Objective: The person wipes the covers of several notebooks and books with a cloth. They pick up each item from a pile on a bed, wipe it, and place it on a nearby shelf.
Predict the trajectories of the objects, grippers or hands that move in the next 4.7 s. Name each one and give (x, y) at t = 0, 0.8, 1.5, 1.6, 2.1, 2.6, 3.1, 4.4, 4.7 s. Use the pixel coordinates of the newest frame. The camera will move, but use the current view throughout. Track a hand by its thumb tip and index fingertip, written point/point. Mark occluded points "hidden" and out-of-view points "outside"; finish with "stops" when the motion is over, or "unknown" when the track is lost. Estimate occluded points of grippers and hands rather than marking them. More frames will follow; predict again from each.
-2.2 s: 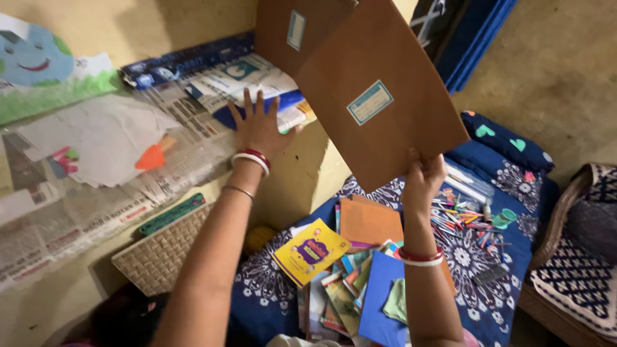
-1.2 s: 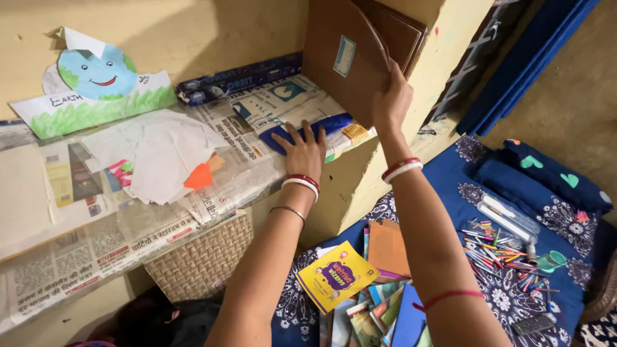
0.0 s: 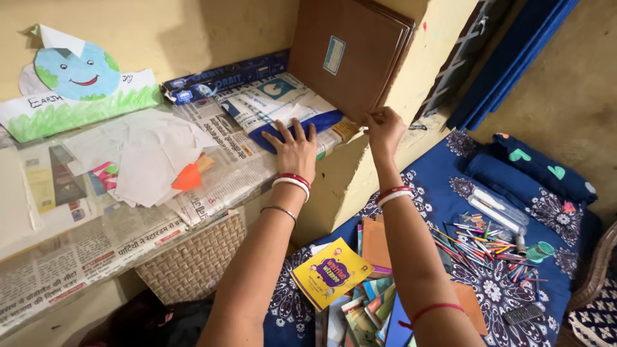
brown notebook with a white and blue label: (344, 58) (357, 114) stops
light green cloth: (423, 333) (423, 333) (423, 333) (423, 333) (423, 333) (423, 333) (423, 333) (419, 294) (399, 266)
left hand: (306, 154)/(309, 124) (305, 151)/(307, 121) (306, 166)/(304, 123) (312, 165)/(305, 121) (347, 225)/(339, 200) (382, 315)/(378, 290) (390, 326)/(387, 305) (374, 289)/(373, 281) (371, 261)/(368, 257)
right hand: (366, 115)/(370, 113) (321, 159)/(319, 137) (344, 189)/(336, 156) (352, 203)/(348, 172) (449, 286)/(440, 273) (460, 344)/(453, 328) outside/(436, 335) (409, 287)/(413, 272) (398, 266)/(401, 251)

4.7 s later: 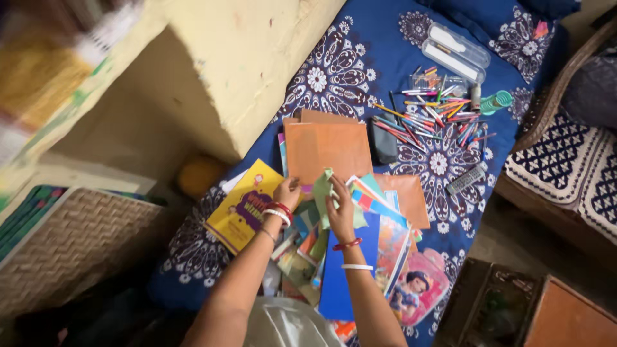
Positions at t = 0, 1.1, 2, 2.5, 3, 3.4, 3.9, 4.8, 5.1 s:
plain orange-brown covered notebook: (329, 151) (330, 150) (311, 222) (339, 237) (309, 258) (295, 271) (299, 337) (280, 320) (282, 328)
light green cloth: (330, 196) (332, 180) (385, 251) (380, 302) outside outside outside (350, 311) (358, 296)
left hand: (301, 184)/(298, 177) (304, 162)/(300, 167) (257, 239)/(267, 220) (276, 255)/(282, 228) (291, 281)/(320, 262) (263, 272)/(282, 267) (265, 309)/(305, 300) (227, 292)/(254, 266) (275, 322)/(290, 296)
right hand: (328, 198)/(330, 178) (335, 188)/(334, 170) (352, 221)/(373, 204) (397, 263)/(400, 253) (344, 344)/(332, 327) outside/(272, 336) (321, 295)/(329, 259) (352, 256)/(343, 251) (368, 255)/(373, 238)

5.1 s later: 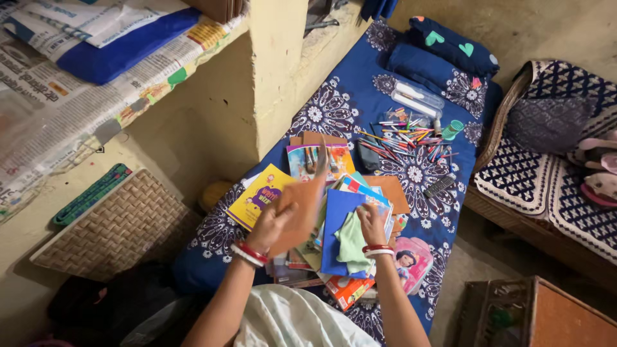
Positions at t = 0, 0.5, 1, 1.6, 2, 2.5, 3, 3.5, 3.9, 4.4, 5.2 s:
plain orange-brown covered notebook: (300, 207) (323, 203) (317, 182) (289, 164) (255, 34) outside outside outside outside outside outside
left hand: (295, 204)/(304, 197) (294, 226)/(314, 230) (270, 203)/(264, 180) (239, 158)/(230, 134) (188, 51)/(167, 7) (194, 69)/(155, 36) (195, 83)/(154, 34) (193, 83)/(152, 32) (193, 84)/(152, 32) (191, 92)/(153, 31) (180, 89)/(150, 30)
right hand: (358, 207)/(361, 201) (364, 202)/(356, 195) (368, 204)/(364, 196) (360, 190)/(357, 180) (343, 123)/(344, 103) (277, 20)/(281, 0) outside outside (235, 9)/(241, 12) (234, 22)/(237, 24) (195, 92)/(172, 53)

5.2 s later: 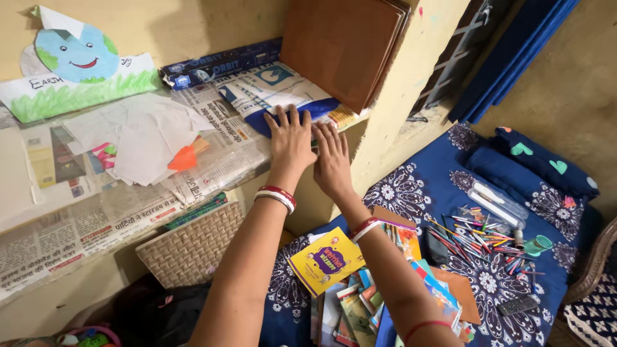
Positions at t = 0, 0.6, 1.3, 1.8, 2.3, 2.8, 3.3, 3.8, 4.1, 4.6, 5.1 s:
light green cloth: (412, 330) (412, 330) (412, 330) (412, 330) (412, 330) (412, 330) (412, 330) (412, 330) (412, 330) (428, 310) (433, 292)
colorful drawing book with paintbrush and pencil covers: (399, 241) (399, 241) (399, 241) (399, 241) (399, 241) (416, 181) (416, 185) (433, 171) (431, 177) (429, 206) (433, 230)
left hand: (309, 152)/(304, 108) (308, 149)/(304, 108) (332, 172)/(333, 167) (360, 244)/(361, 242) (362, 252)/(363, 250) (366, 244)/(357, 240) (368, 241)/(363, 238) (378, 235)/(377, 231) (364, 239)/(362, 238) (351, 260)/(353, 256) (343, 271)/(344, 269)
right hand: (320, 156)/(316, 127) (321, 163)/(316, 127) (376, 209)/(374, 192) (434, 276)/(428, 266) (410, 272)/(409, 259) (380, 269)/(388, 257) (374, 267)/(383, 262) (390, 270)/(393, 258) (412, 300)/(411, 286) (406, 331)/(408, 316) (423, 305)/(432, 295)

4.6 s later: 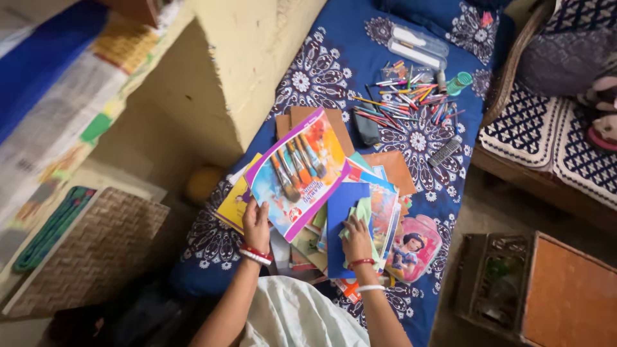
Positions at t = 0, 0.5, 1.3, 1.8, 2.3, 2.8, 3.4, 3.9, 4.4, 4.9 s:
light green cloth: (360, 220) (349, 219) (280, 247) (313, 228) (366, 249) (356, 315) outside outside outside outside
colorful drawing book with paintbrush and pencil covers: (297, 173) (290, 195) (293, 261) (271, 295) (275, 315) outside outside outside outside outside
left hand: (266, 203)/(267, 196) (253, 230)/(256, 225) (230, 301)/(233, 276) (211, 335)/(218, 313) outside/(206, 339) outside outside outside outside outside
right hand: (346, 236)/(345, 222) (348, 234)/(354, 223) (233, 314)/(223, 278) (265, 281)/(275, 254) (345, 282)/(350, 248) outside outside outside outside outside

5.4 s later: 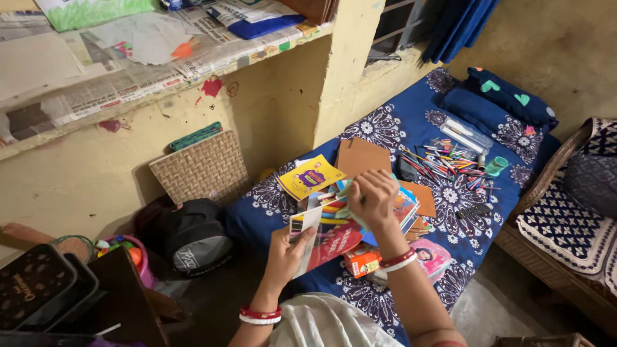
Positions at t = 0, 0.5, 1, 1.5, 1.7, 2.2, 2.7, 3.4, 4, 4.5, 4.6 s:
light green cloth: (348, 200) (374, 199) (356, 239) (375, 213) (376, 204) stops
colorful drawing book with paintbrush and pencil covers: (326, 229) (333, 223) (315, 211) (312, 173) (314, 144) (337, 138) (364, 100) (368, 47) outside outside outside
left hand: (313, 229)/(318, 223) (309, 229)/(315, 226) (288, 220)/(291, 217) (286, 183)/(289, 181) (294, 159)/(296, 153) (311, 142)/(328, 132) (306, 124)/(312, 96) (287, 44)/(279, 21) (292, 52)/(282, 21) stops
right hand: (354, 179)/(360, 190) (399, 169)/(383, 174) (373, 198)/(366, 206) (382, 183)/(394, 175) (368, 175)/(359, 179) (372, 138)/(354, 138) (378, 135)/(381, 121) (386, 114)/(389, 105) outside outside outside

